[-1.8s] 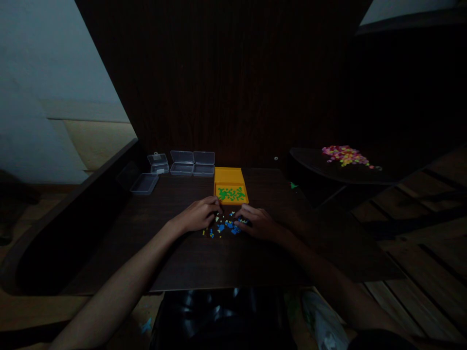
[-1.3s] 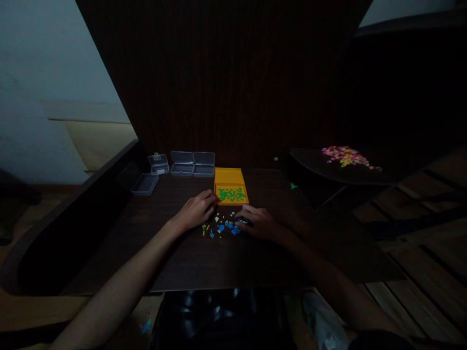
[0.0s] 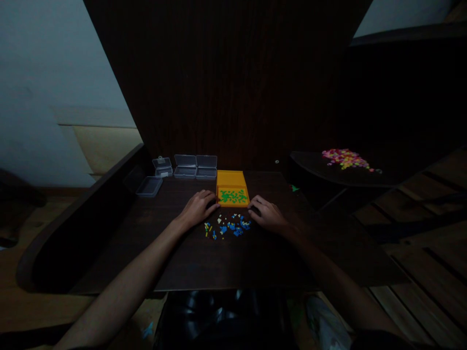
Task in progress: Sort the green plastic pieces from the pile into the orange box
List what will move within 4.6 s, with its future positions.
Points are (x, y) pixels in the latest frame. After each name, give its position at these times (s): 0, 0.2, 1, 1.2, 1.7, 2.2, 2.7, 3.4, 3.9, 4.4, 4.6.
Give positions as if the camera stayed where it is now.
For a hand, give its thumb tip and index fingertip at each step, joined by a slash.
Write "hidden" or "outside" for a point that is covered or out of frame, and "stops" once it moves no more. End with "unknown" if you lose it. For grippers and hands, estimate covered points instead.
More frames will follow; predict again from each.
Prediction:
left hand: (219, 205)/(218, 202) (217, 207)/(217, 206) (208, 233)/(209, 232) (208, 236)/(211, 234) (213, 218)/(213, 219) (219, 192)/(222, 193) (220, 194)/(222, 197) (218, 194)/(220, 193) (217, 192)/(222, 190) (223, 204)/(217, 194) (222, 201)/(217, 195)

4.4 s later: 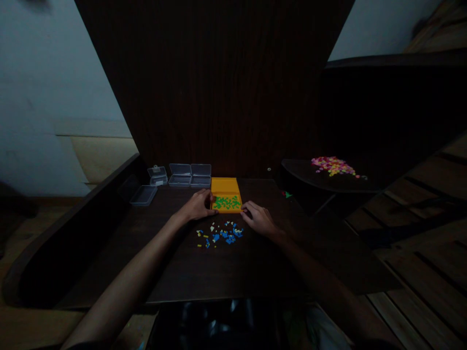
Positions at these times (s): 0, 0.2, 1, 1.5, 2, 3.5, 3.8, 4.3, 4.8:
clear hinged plastic box: (201, 176) (201, 176) (201, 176) (200, 182) (196, 200) stops
left hand: (217, 212)/(211, 202) (216, 209)/(211, 203) (198, 189)/(198, 182) (197, 195)/(196, 194) (197, 215)/(194, 212) (192, 216)/(190, 194) (193, 217)/(191, 194) (193, 215)/(191, 192) (193, 214)/(189, 190)
right hand: (243, 212)/(241, 212) (243, 210)/(240, 210) (244, 211)/(240, 207) (244, 213)/(240, 208) (244, 213)/(240, 208) (241, 222)/(235, 220) stops

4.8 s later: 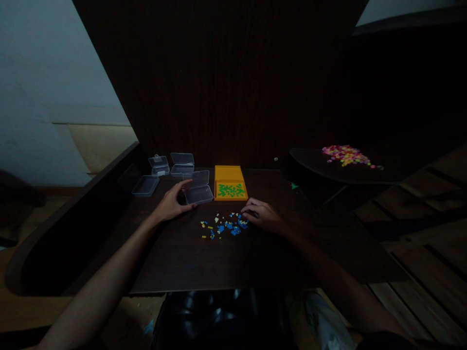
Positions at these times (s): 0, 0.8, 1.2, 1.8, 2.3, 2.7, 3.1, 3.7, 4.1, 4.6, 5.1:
clear hinged plastic box: (198, 189) (209, 186) (233, 204) (222, 194) (216, 188) (217, 191) (216, 190) (216, 190) (216, 191) (217, 192) (226, 198)
left hand: (197, 205)/(192, 181) (210, 204)/(202, 180) (229, 224)/(228, 195) (222, 215)/(214, 185) (217, 208)/(206, 180) (217, 210)/(208, 183) (216, 210)/(205, 183) (215, 209)/(206, 183) (215, 210)/(206, 184) (215, 210)/(207, 185) (222, 217)/(217, 190)
right hand: (244, 214)/(240, 214) (243, 208)/(241, 208) (239, 207)/(235, 207) (247, 203)/(241, 203) (242, 213)/(238, 214) (242, 214)/(238, 215) (245, 214)/(241, 215) (244, 218)/(246, 218) (247, 214)/(246, 215) (247, 212)/(245, 214) (239, 202)/(238, 206)

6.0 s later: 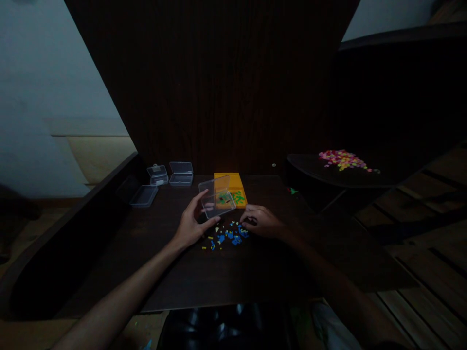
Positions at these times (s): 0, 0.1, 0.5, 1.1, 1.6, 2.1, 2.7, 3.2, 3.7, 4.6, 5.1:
clear hinged plastic box: (217, 197) (217, 198) (219, 199) (219, 200) (219, 199) (218, 199) (219, 200) (221, 201) (228, 206) (224, 203) (222, 201)
left hand: (219, 217)/(208, 191) (219, 218)/(208, 191) (220, 219)/(211, 193) (218, 220)/(213, 197) (219, 221)/(212, 196) (219, 221)/(210, 191) (219, 221)/(210, 191) (221, 225)/(207, 188) (225, 232)/(215, 191) (223, 228)/(210, 189) (221, 225)/(207, 187)
right hand: (244, 223)/(241, 224) (244, 224)/(240, 224) (244, 223)/(241, 225) (243, 224)/(241, 225) (244, 224)/(240, 222) (244, 225)/(242, 225) (244, 225)/(241, 224) (243, 210)/(243, 212) (239, 210)/(238, 212) (241, 210)/(231, 209) (243, 208)/(236, 205)

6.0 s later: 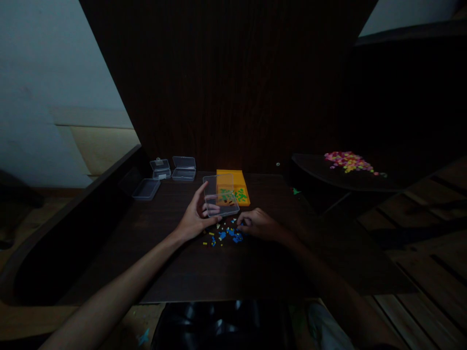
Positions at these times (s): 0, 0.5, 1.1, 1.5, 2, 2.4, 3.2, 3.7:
right hand: (239, 229)/(238, 227) (240, 225)/(238, 225) (240, 226)/(240, 225) (240, 219)/(243, 217) (227, 213)/(225, 212) (227, 210)/(225, 209) (238, 233)/(233, 231) (236, 229)/(234, 230)

